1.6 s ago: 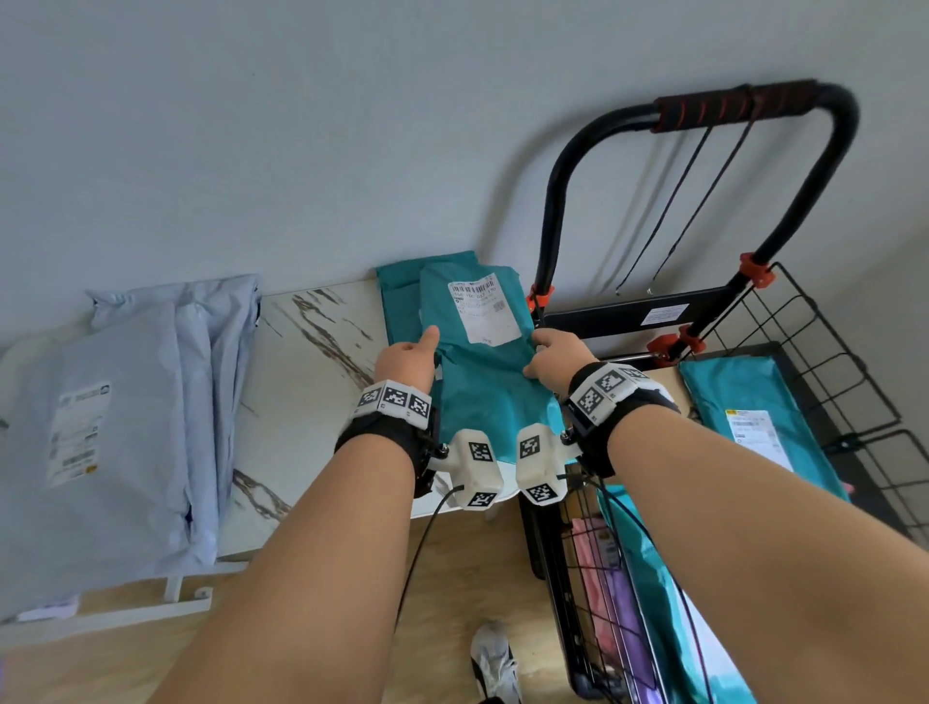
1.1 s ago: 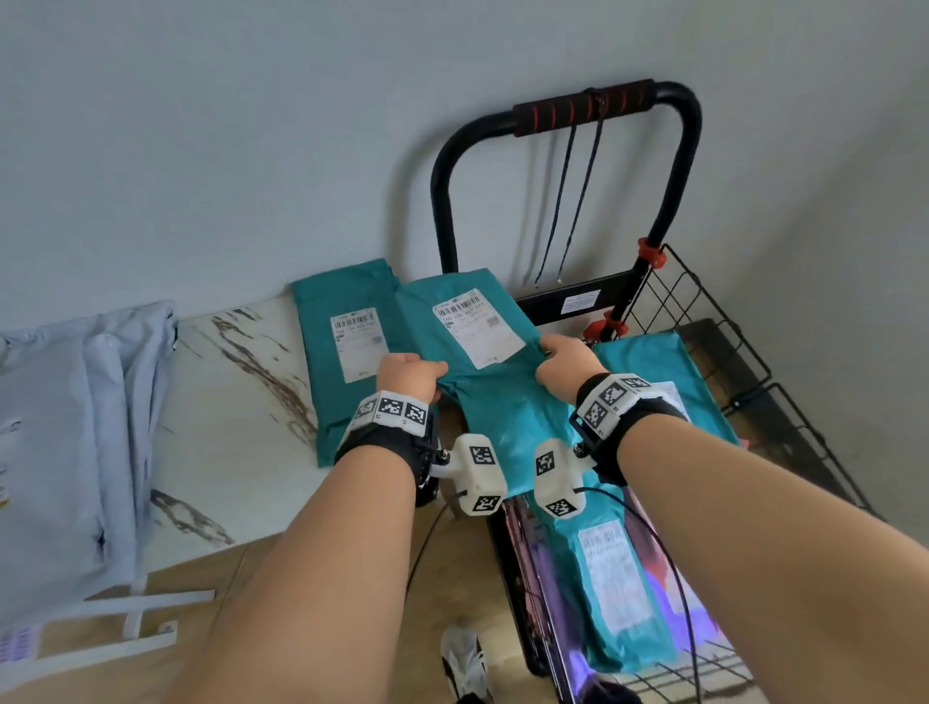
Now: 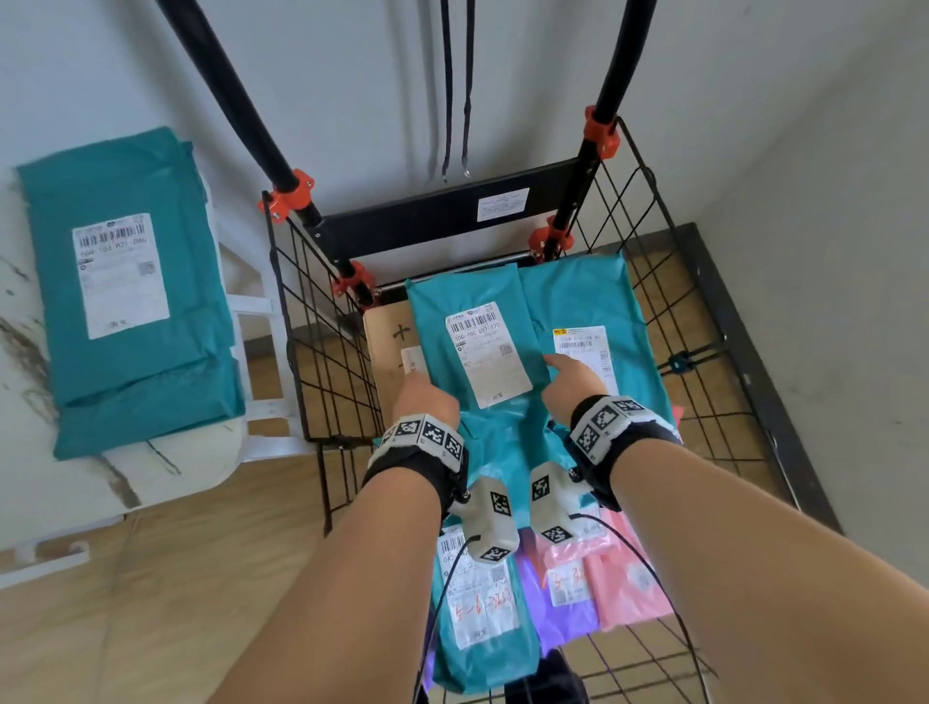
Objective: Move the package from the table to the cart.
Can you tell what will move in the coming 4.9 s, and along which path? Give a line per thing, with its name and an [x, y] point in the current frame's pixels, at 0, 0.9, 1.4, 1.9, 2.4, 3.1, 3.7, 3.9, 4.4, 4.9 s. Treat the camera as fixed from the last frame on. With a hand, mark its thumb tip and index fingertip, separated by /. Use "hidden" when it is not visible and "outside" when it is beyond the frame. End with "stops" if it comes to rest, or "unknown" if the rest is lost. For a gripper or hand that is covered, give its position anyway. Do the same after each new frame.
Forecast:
teal mailer with white label: [496, 389] [505, 398] [476, 392] stops
teal mailer with folded end: [128, 290] [128, 290] [128, 290] [128, 290] [128, 290] [155, 285] [111, 295] [94, 333] [21, 377] [38, 376]
left hand: [435, 403]/[436, 396] [423, 396]/[423, 374] [283, 456]/[296, 409] outside outside [40, 369]/[57, 335] outside/[13, 372] outside outside outside
right hand: [555, 386]/[542, 355] [575, 382]/[565, 345] [485, 420]/[476, 386] [139, 553]/[171, 495] [67, 492]/[99, 438] [182, 334]/[216, 302] [149, 349]/[151, 340] [135, 404]/[137, 386] [75, 484]/[84, 415] [107, 459]/[129, 380]

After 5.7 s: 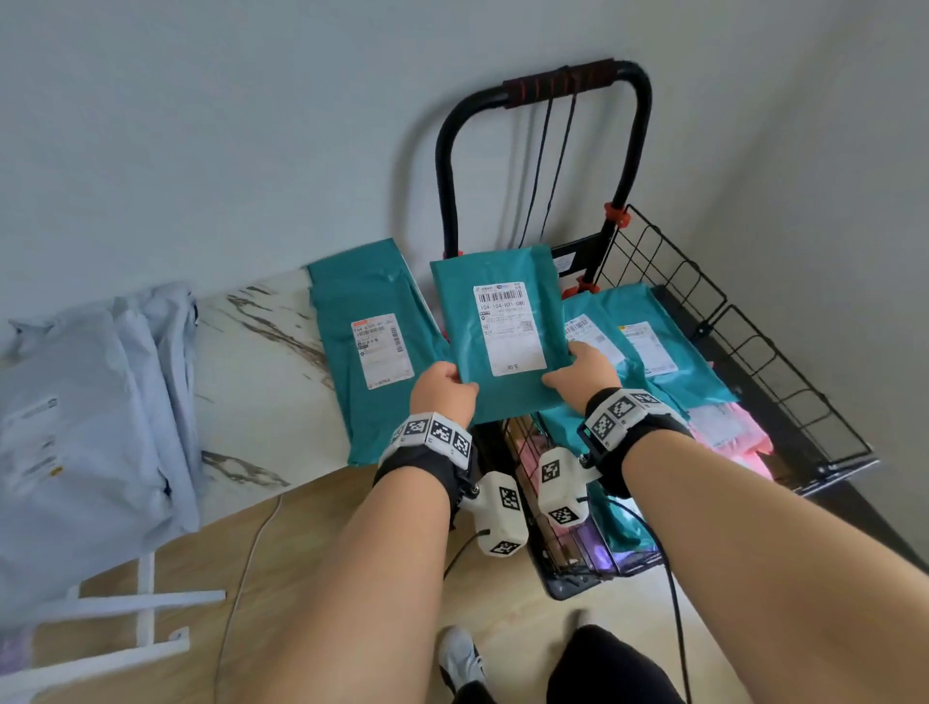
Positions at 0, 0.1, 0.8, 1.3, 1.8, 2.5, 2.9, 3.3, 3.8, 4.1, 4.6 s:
teal mailer with folded end: [505, 331] [532, 328] [573, 326] [536, 349] [539, 359] [530, 363] stops
left hand: [469, 384]/[470, 387] [498, 382]/[500, 386] [579, 367]/[549, 347] [550, 388]/[523, 367] [558, 397]/[532, 381] [560, 409]/[559, 375] [559, 412]/[561, 382] [555, 418]/[566, 386] [567, 396]/[562, 373] [561, 365]/[554, 338] [453, 383]/[443, 349]
right hand: [547, 378]/[557, 356] [576, 374]/[586, 350] [623, 350]/[615, 327] [589, 365]/[569, 349] [594, 370]/[577, 370] [582, 359]/[578, 347] [598, 374]/[578, 339] [631, 367]/[580, 355] [623, 358]/[590, 346] [634, 353]/[606, 339] [562, 348]/[546, 333]

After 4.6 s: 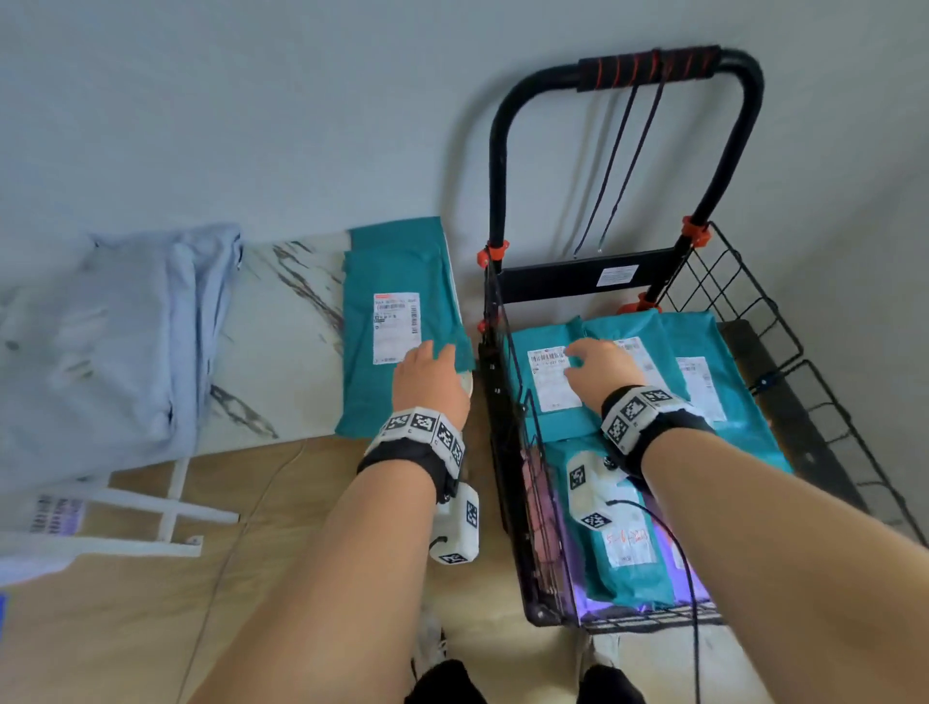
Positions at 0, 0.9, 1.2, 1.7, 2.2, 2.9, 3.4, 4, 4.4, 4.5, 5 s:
teal mailer with red-marked label: [392, 337] [400, 336] [403, 348] [411, 364] [489, 371] [720, 387] [729, 383] [712, 385] stops
left hand: [449, 378]/[450, 340] [345, 390]/[348, 365] [357, 391]/[343, 376] [380, 395]/[379, 395] [444, 416]/[437, 414] [685, 408]/[699, 408] [716, 417]/[694, 399] [682, 400]/[672, 371] [666, 407]/[669, 374] [661, 411]/[668, 376] [659, 411]/[666, 379]
right hand: [579, 367]/[568, 346] [450, 379]/[450, 347] [440, 392]/[441, 387] [460, 414]/[441, 410] [559, 436]/[539, 422] [805, 446]/[776, 442] [813, 425]/[784, 402] [726, 407]/[722, 362] [701, 421]/[687, 362] [701, 423]/[692, 361] [730, 415]/[699, 371]

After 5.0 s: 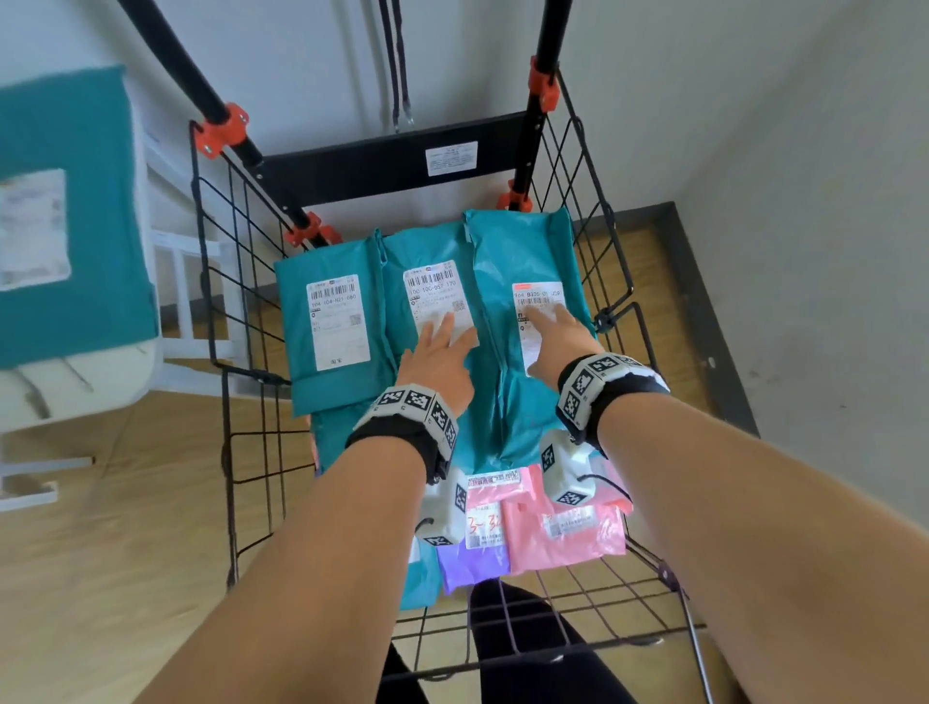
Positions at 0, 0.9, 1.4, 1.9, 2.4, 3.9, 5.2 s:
teal mailer with yellow-marked label: [61, 221] [61, 221] [61, 221] [76, 222] [107, 240] [265, 439] [346, 361]
left hand: [452, 372]/[472, 322] [73, 447]/[73, 353] outside outside outside [140, 506]/[111, 542] [336, 457]/[359, 409]
right hand: [550, 369]/[525, 306] [286, 417]/[299, 329] [11, 445]/[41, 391] [67, 292]/[97, 254] [95, 258]/[118, 215] [311, 505]/[292, 527] [416, 407]/[385, 358]

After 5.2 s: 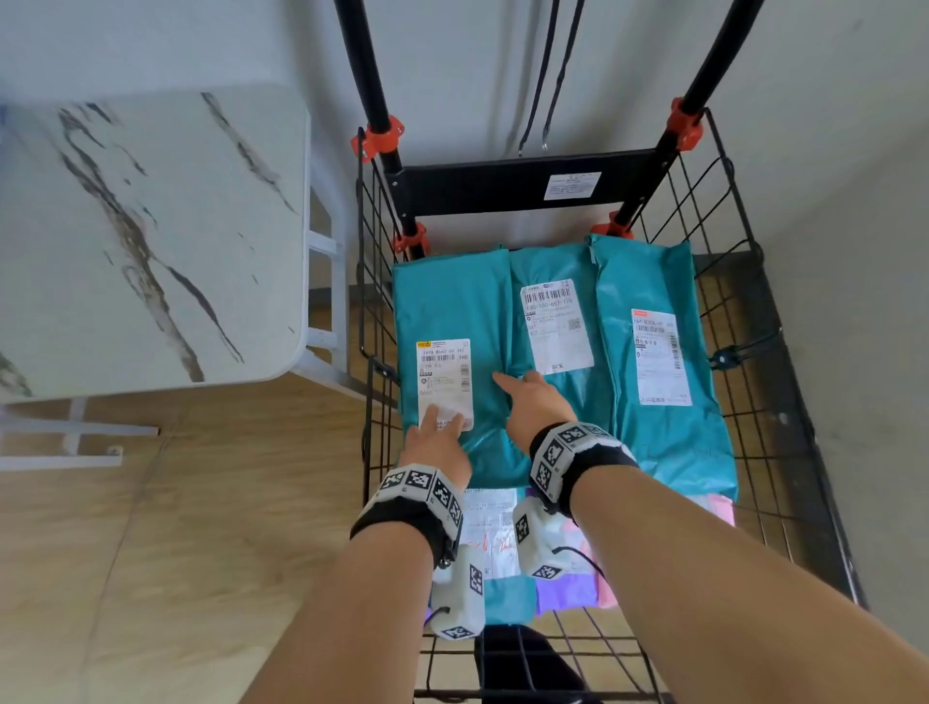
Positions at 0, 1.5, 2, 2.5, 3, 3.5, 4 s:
left hand: [444, 458]/[465, 414] [146, 481]/[170, 406] outside outside outside outside outside
right hand: [527, 419]/[497, 368] [348, 444]/[362, 399] outside outside outside outside outside

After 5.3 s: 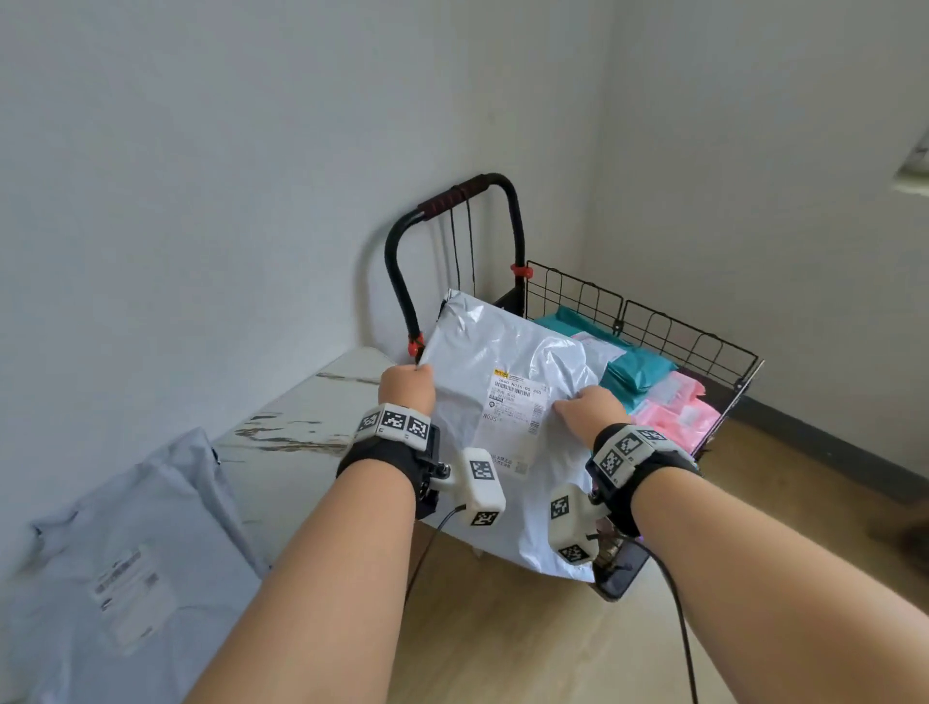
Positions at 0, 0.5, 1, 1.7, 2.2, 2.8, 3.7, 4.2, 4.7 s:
large grey mailer with yellow-marked label: [501, 424] [618, 405] [637, 377] [649, 404] [637, 406] stops
left hand: [420, 373]/[425, 401] [543, 360]/[537, 363] [575, 339]/[576, 349] [609, 375]/[607, 376] [607, 405]/[624, 379] [608, 397]/[623, 376] [546, 367]/[529, 343] [419, 428]/[393, 408] [188, 565]/[160, 547]
right hand: [559, 406]/[567, 414] [677, 391]/[673, 393] [674, 379]/[688, 371] [690, 407]/[700, 401] [650, 437]/[653, 402] [658, 428]/[654, 403] [616, 361]/[616, 356] [491, 389]/[489, 378] [275, 488]/[279, 465]

